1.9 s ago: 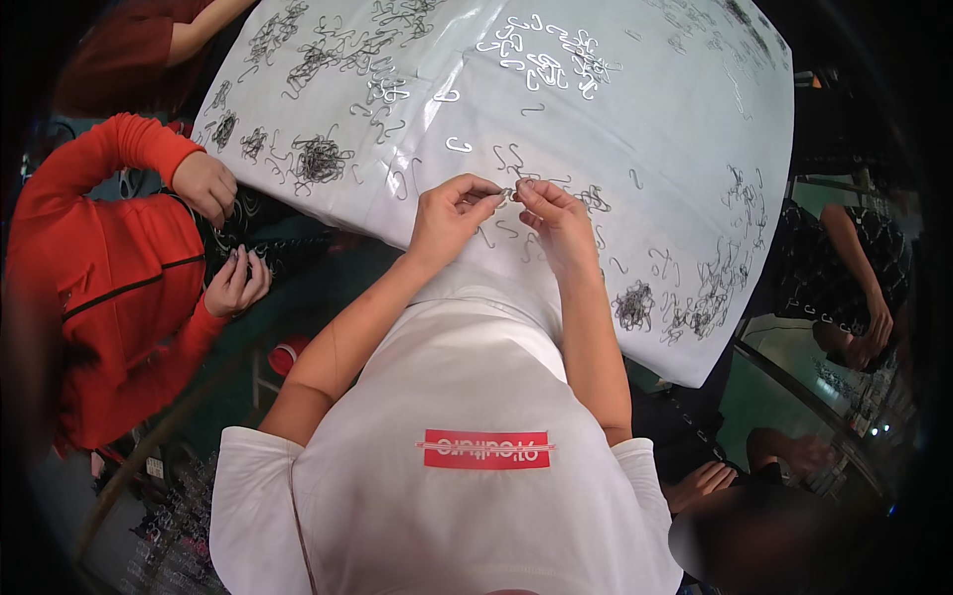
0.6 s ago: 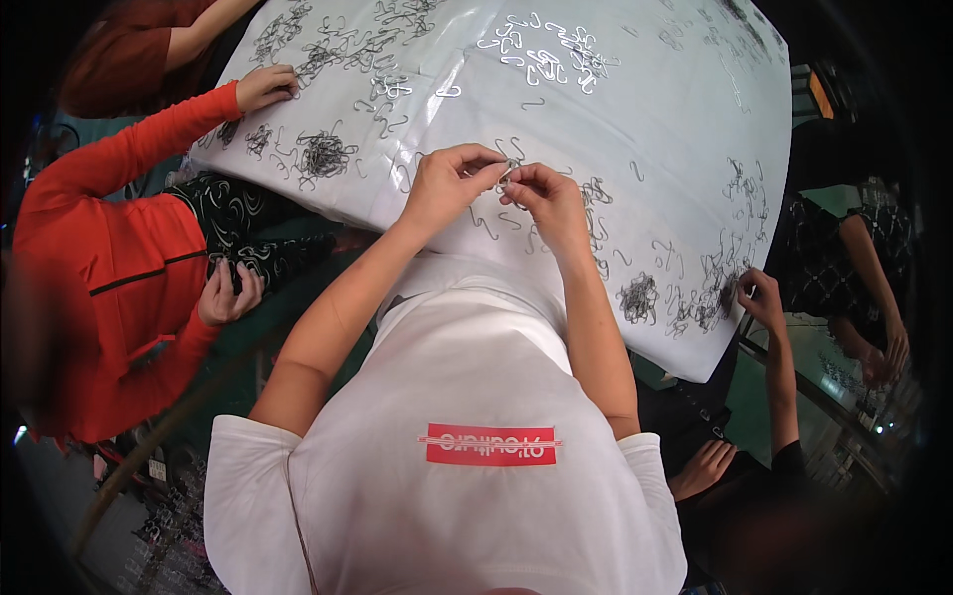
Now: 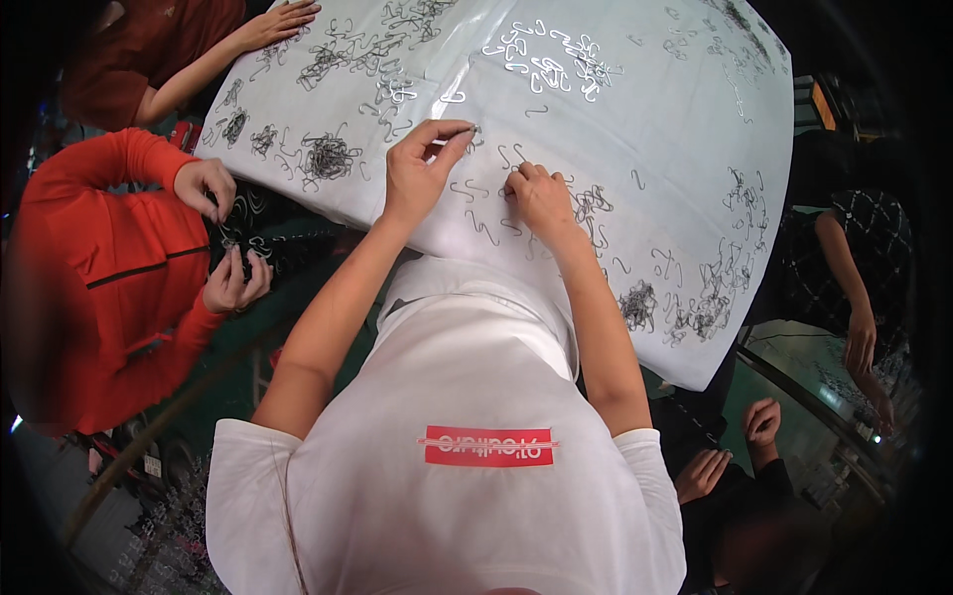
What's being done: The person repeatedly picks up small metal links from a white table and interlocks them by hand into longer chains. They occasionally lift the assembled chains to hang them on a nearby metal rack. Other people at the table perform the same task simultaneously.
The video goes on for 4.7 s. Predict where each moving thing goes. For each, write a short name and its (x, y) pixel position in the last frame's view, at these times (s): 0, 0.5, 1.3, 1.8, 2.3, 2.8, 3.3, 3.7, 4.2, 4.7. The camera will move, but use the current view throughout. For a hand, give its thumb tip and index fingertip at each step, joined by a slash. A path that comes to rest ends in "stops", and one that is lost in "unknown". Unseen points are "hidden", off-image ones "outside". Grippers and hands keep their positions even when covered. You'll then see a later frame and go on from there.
chain of metal S-hooks: (475, 140) (522, 175) (557, 160) (541, 163) (527, 160) (502, 125) (533, 143) (577, 139) (588, 144) (566, 140)
flat shiny S-link: (453, 97) (453, 97) (456, 90) (535, 134) (535, 139) hidden hidden hidden hidden hidden
thin wire S-hook: hidden hidden hidden hidden hidden (521, 173) (558, 126) (605, 129) (617, 137) hidden
left hand: (468, 139)/(468, 128) (509, 171)/(513, 161) (455, 104)/(459, 90) (533, 135)/(534, 107) (529, 137)/(530, 127) (496, 116)/(494, 104) (528, 137)/(526, 114) (532, 101)/(530, 85) (552, 95)/(553, 83) (582, 105)/(580, 98)
right hand: (515, 194)/(517, 187) (538, 165)/(549, 156) (581, 154)/(595, 152) (557, 153)/(571, 151) (528, 161)/(545, 155) (521, 180)/(527, 179) (552, 135)/(547, 138) (600, 132)/(599, 134) (612, 138)/(613, 142) (571, 142)/(575, 142)

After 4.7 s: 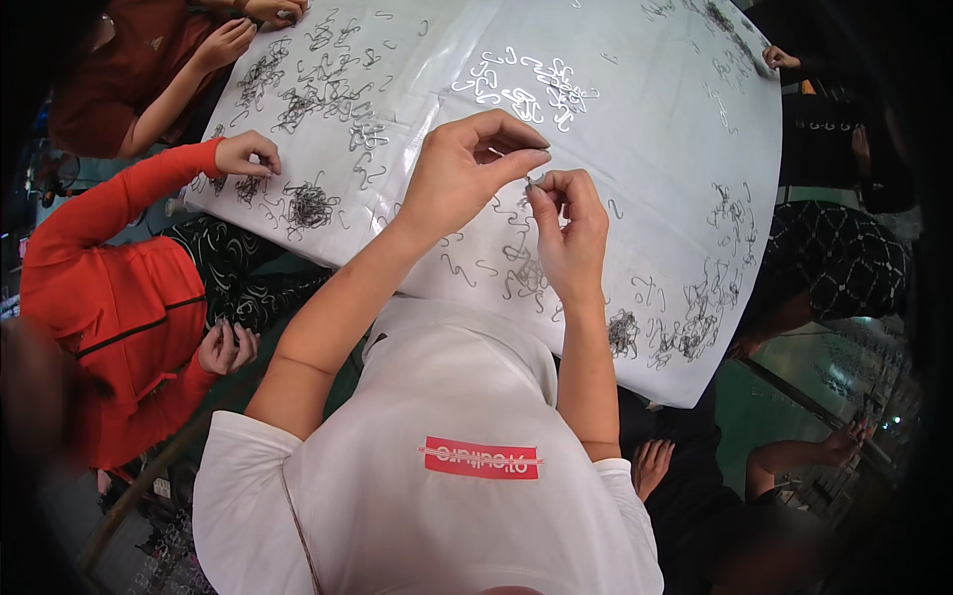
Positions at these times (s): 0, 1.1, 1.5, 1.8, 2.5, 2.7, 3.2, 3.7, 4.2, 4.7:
chain of metal S-hooks: (529, 190) (509, 172) (548, 148) (608, 145) (610, 163) (599, 171) (580, 191) (575, 174) (556, 129) (573, 120)
flat shiny S-link: hidden hidden hidden hidden (525, 100) (537, 93) (620, 152) (627, 115) (593, 77) hidden
thin wire S-hook: hidden hidden hidden hidden hidden hidden hidden hidden (603, 129) (659, 61)
left hand: (540, 157)/(539, 148) (514, 151)/(519, 123) (521, 117)/(523, 98) (531, 118)/(526, 97) (514, 104)/(519, 93) (533, 95)/(535, 87) (624, 147)/(620, 134) (620, 122)/(612, 110) (581, 82)/(579, 73) (578, 85)/(584, 71)
right hand: (536, 190)/(541, 189) (542, 140)/(538, 142) (589, 135)/(590, 131) (635, 143)/(636, 138) (647, 155)/(648, 150) (631, 153)/(631, 149) (615, 164)/(615, 168) (563, 197)/(563, 198) (597, 141)/(594, 142) (656, 65)/(643, 65)

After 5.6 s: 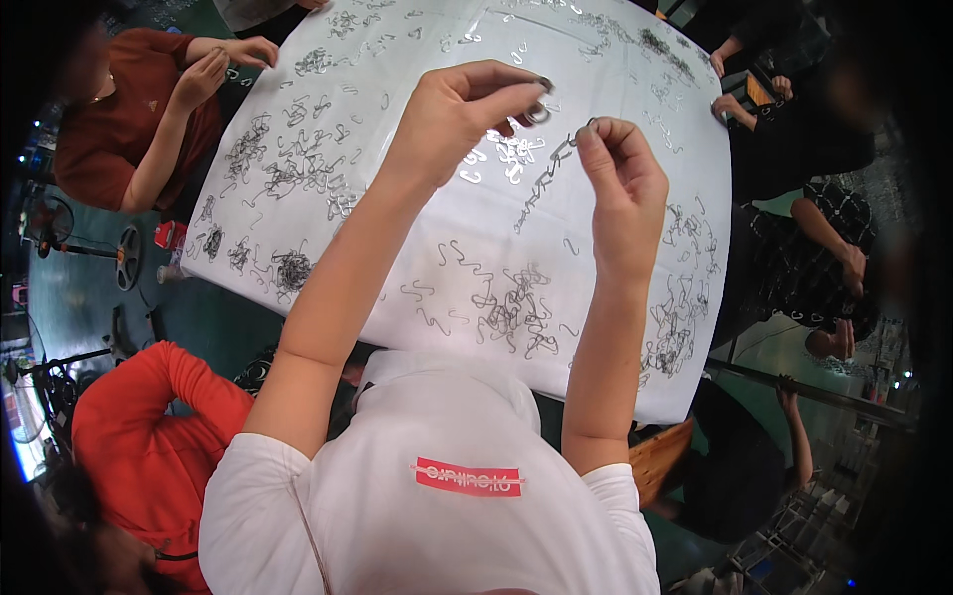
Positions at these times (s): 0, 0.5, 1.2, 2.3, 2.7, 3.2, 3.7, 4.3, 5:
chain of metal S-hooks: (545, 178) (519, 192) (506, 199) (515, 212) (512, 184) (560, 68) (572, 156) (553, 202) (333, 487)
flat shiny S-link: (541, 101) (565, 90) (541, 105) (569, 112) (561, 94) hidden hidden hidden hidden
thin wire S-hook: hidden hidden (564, 250) (593, 89) (604, 67) (590, 29) (678, 76) (616, 128) hidden
flat shiny S-link: hidden hidden hidden hidden hidden hidden (470, 175) (552, 94) (280, 464)
left hand: (526, 96)/(533, 89) (558, 107)/(558, 84) (533, 120)/(536, 104) (556, 123)/(554, 113) (549, 107)/(551, 96) (544, 70)/(548, 55) (469, 185)/(470, 177) (547, 80)/(550, 57) (151, 436)/(75, 393)
right hand: (580, 132)/(581, 131) (564, 179)/(565, 174) (548, 253)/(555, 252) (588, 109)/(586, 94) (593, 89)/(593, 84) (581, 44)/(579, 42) (659, 95)/(664, 85) (598, 147)/(605, 151) (568, 263)/(579, 247)

